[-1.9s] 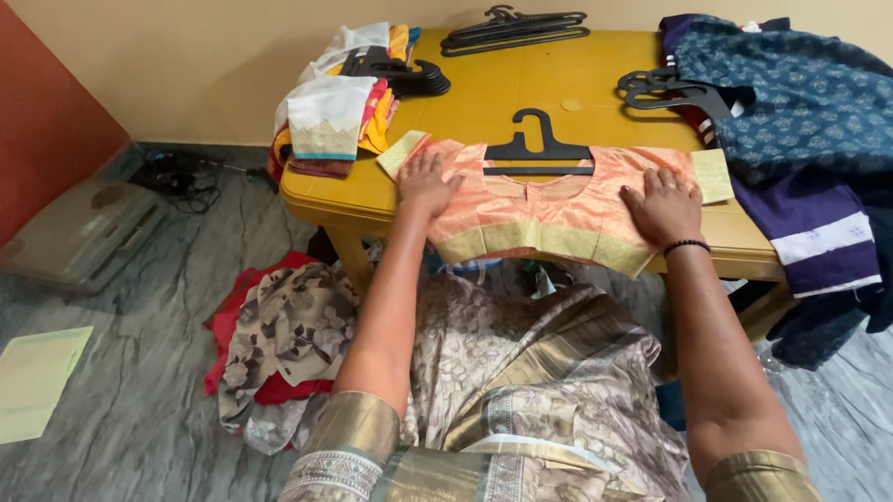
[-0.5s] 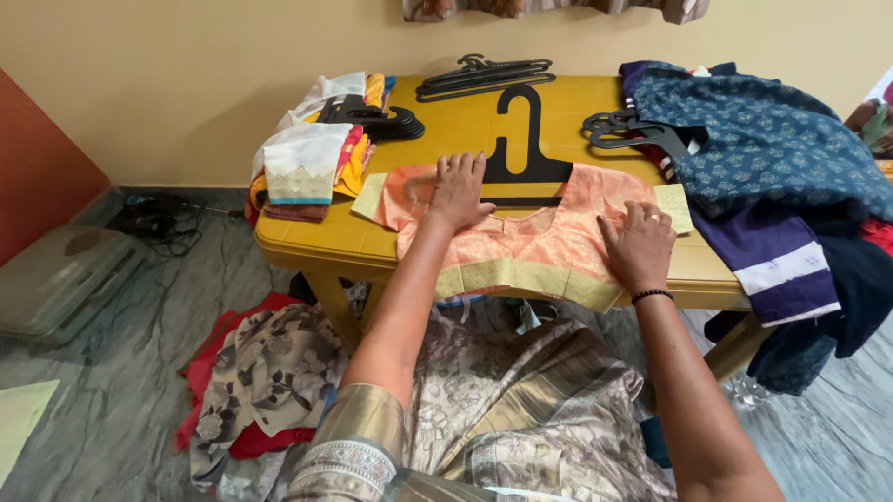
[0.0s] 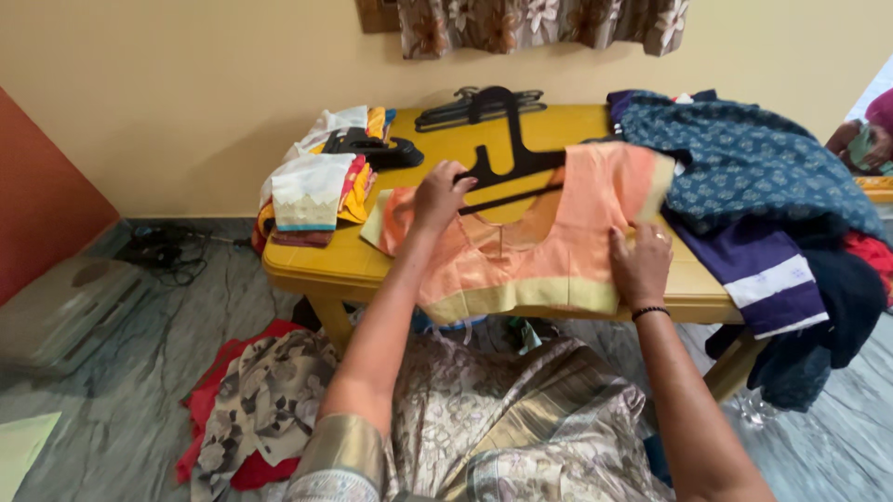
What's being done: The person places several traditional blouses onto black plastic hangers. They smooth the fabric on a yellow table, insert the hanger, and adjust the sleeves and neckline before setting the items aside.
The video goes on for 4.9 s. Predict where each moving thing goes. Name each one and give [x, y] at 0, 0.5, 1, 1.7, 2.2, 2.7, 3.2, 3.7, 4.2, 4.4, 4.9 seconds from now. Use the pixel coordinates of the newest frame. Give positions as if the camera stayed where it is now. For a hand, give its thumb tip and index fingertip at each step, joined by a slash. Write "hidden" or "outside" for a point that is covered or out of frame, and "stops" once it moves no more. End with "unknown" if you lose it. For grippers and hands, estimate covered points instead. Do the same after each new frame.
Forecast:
peach blouse with gold border: [519, 258] [462, 225] [596, 247] [543, 409] [501, 396] [506, 428] [498, 446] [495, 450] [495, 446] [489, 449] [479, 446]
black plastic hanger: [516, 160] [489, 121] [567, 192] [548, 345] [489, 348] [471, 364] [477, 390] [494, 408] [485, 391] [484, 389] [485, 402]
left hand: [475, 180]/[464, 174] [437, 175]/[424, 173] [551, 311]/[538, 273] [457, 359]/[450, 317] [426, 369]/[411, 354] [400, 385]/[389, 363] [404, 405]/[400, 385] [418, 411]/[412, 390] [412, 405]/[403, 385] [409, 407]/[403, 386] [418, 413]/[417, 390]
right hand: [614, 232]/[631, 224] [575, 251]/[564, 242] [548, 264]/[552, 259] [649, 370]/[647, 338] [706, 354]/[707, 337] [640, 379]/[657, 354] [644, 400]/[654, 384] [647, 399]/[650, 392] [651, 391]/[657, 372] [657, 393]/[657, 383] [609, 396]/[612, 388]

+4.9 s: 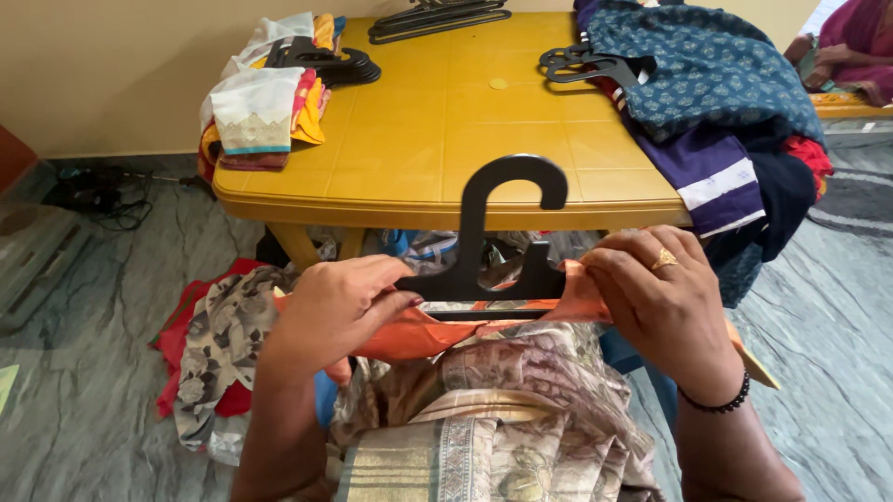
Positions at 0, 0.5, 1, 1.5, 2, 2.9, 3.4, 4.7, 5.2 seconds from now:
peach blouse with gold border: [467, 329] [486, 318] [499, 300] [519, 301] [523, 264] [527, 285] [520, 289] [494, 284] [495, 284]
black plastic hanger: [474, 283] [492, 274] [514, 262] [517, 275] [605, 194] [575, 234] [539, 238] [441, 238] [404, 243]
left hand: [410, 300]/[408, 280] [426, 289]/[419, 268] [408, 265]/[403, 254] [441, 271]/[438, 263] [480, 303]/[478, 276] [404, 248]/[383, 225] [440, 271]/[422, 223] [376, 251]/[370, 237] [348, 262]/[333, 247]
right hand: [588, 269]/[591, 260] [579, 287]/[590, 267] [616, 272]/[623, 253] [581, 290]/[588, 273] [681, 235]/[689, 231] [671, 245]/[673, 233] [628, 244]/[636, 233] [718, 242]/[729, 220] [745, 236]/[762, 215]

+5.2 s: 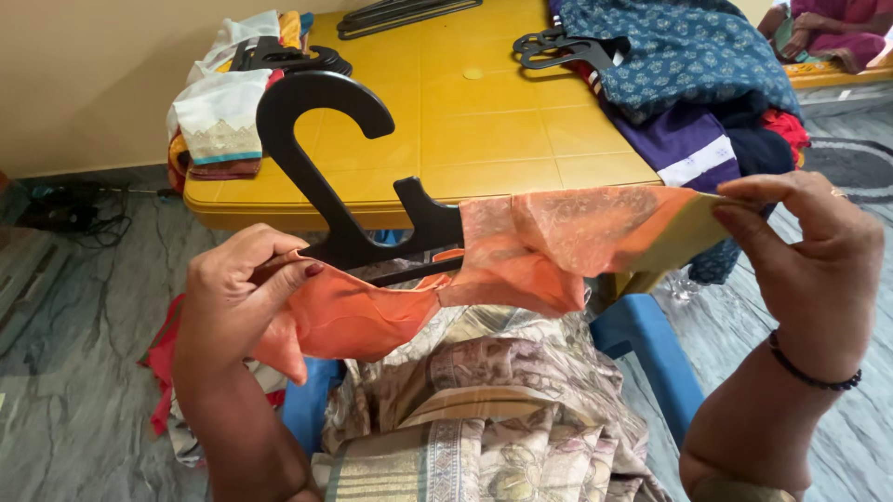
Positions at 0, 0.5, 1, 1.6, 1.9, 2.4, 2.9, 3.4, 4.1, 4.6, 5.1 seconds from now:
peach blouse with gold border: [467, 279] [468, 281] [472, 302] [461, 315] [467, 317] [470, 321] [475, 318] [477, 305] [493, 309] [494, 302] [517, 272]
black plastic hanger: [370, 244] [375, 246] [388, 262] [446, 275] [455, 274] [463, 278] [462, 275] [477, 272] [480, 274] [498, 253] [575, 209]
left hand: [316, 268]/[299, 253] [317, 268]/[306, 252] [324, 273]/[323, 259] [380, 282]/[376, 268] [387, 282]/[386, 270] [403, 285]/[399, 270] [403, 287]/[399, 271] [420, 292]/[409, 270] [447, 271]/[431, 259] [419, 267]/[395, 226] [329, 246]/[276, 177]
right hand: [716, 210]/[731, 188] [703, 212]/[711, 197] [651, 236]/[668, 216] [567, 270]/[574, 246] [567, 267]/[572, 256] [552, 272]/[561, 248] [545, 283]/[546, 265] [556, 271]/[560, 256] [545, 272]/[550, 258] [575, 251]/[584, 240] [666, 236]/[667, 230]

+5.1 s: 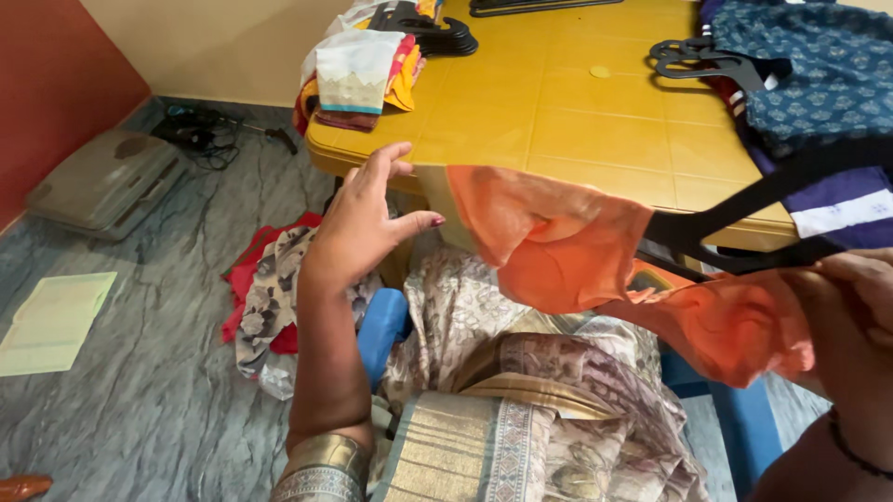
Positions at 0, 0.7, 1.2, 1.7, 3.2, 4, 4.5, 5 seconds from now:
peach blouse with gold border: [614, 286] [619, 291] [620, 293] [612, 309] [614, 307] [759, 184] [637, 271] [661, 254]
black plastic hanger: [698, 234] [700, 248] [695, 248] [666, 261] [600, 259] [667, 117] [710, 157] [838, 142]
left hand: [440, 220]/[406, 144] [429, 176]/[421, 169] [446, 178]/[434, 169] [510, 236]/[502, 225] [565, 263]/[551, 254] [621, 235]/[611, 215] [470, 301]/[450, 233] [468, 242]/[397, 150]
right hand: [806, 284]/[808, 278] [815, 289]/[824, 287] [810, 285]/[811, 285] [763, 286]/[771, 278] [722, 294]/[737, 286] [608, 157]/[660, 180] [727, 135]/[746, 110] outside

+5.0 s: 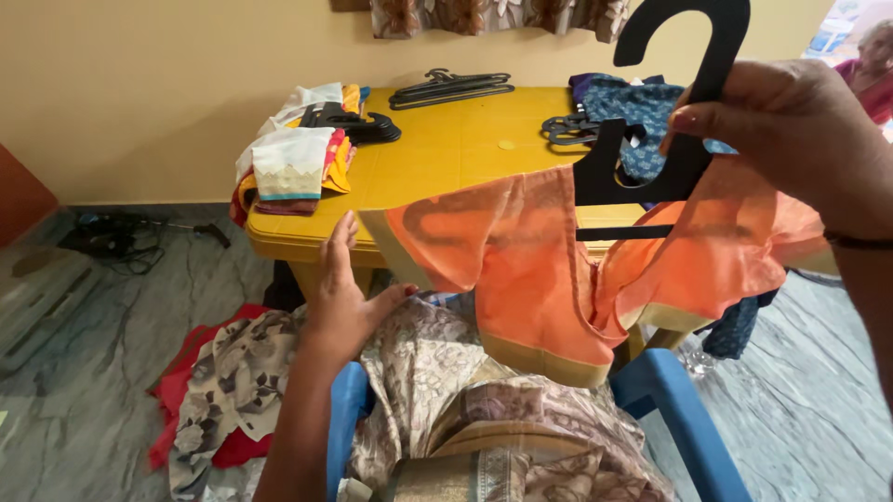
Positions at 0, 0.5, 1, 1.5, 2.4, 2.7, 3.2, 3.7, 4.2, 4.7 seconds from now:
peach blouse with gold border: [572, 279] [533, 237] [517, 214] [497, 204] [504, 203] stops
black plastic hanger: [656, 181] [589, 142] [511, 157] stops
left hand: [414, 286]/[345, 213] [369, 194]/[368, 184] [417, 184]/[395, 151] [444, 239]/[451, 227] [482, 232]/[471, 202] [475, 227]/[464, 194] [460, 194]/[448, 171] [460, 194]/[443, 180] [484, 187]/[475, 172] [472, 184]/[467, 174]
right hand: [687, 122]/[677, 123] [615, 74]/[605, 77] [543, 136]/[553, 116] [579, 229]/[577, 215] [584, 235]/[578, 210] [648, 190]/[660, 176] [558, 191]/[568, 168] [554, 181]/[560, 173] [545, 180]/[551, 172] [532, 181]/[540, 174]

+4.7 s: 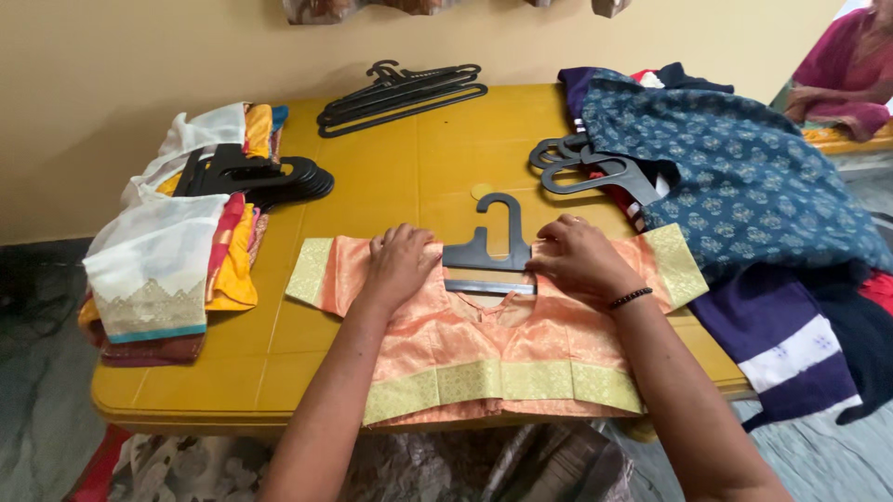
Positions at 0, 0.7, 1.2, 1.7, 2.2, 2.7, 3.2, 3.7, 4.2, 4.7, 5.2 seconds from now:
peach blouse with gold border: [495, 332] [498, 332] [492, 331] [474, 341] [687, 182] outside [539, 103] stops
black plastic hanger: [493, 257] [497, 254] [493, 249] [489, 244] [799, 58] outside [551, 181] stops
white blouse with teal trim: [154, 248] [154, 248] [154, 248] [154, 248] [154, 248] [154, 248] [154, 248] [154, 248] [154, 248] [130, 251] [75, 250]
black plastic hanger: [234, 172] [234, 172] [234, 172] [234, 172] [234, 172] [234, 172] [234, 172] [234, 172] [234, 172] [221, 173] [91, 115]
left hand: [439, 258]/[430, 238] [447, 267]/[431, 240] [451, 266]/[427, 240] [446, 248]/[416, 196] [353, 272]/[310, 241] [381, 292]/[355, 263] [379, 296]/[356, 268] [374, 299]/[353, 283] [228, 184]/[217, 165] [229, 193]/[186, 182] [137, 162]/[78, 157]
right hand: [528, 267]/[539, 248] [549, 273]/[554, 244] [549, 266]/[552, 239] [572, 243]/[574, 235] [756, 115]/[764, 87] [601, 164]/[635, 132] [605, 217]/[649, 185] [504, 270]/[512, 237] [493, 274]/[498, 252] [504, 276]/[496, 262] [491, 254]/[495, 248]

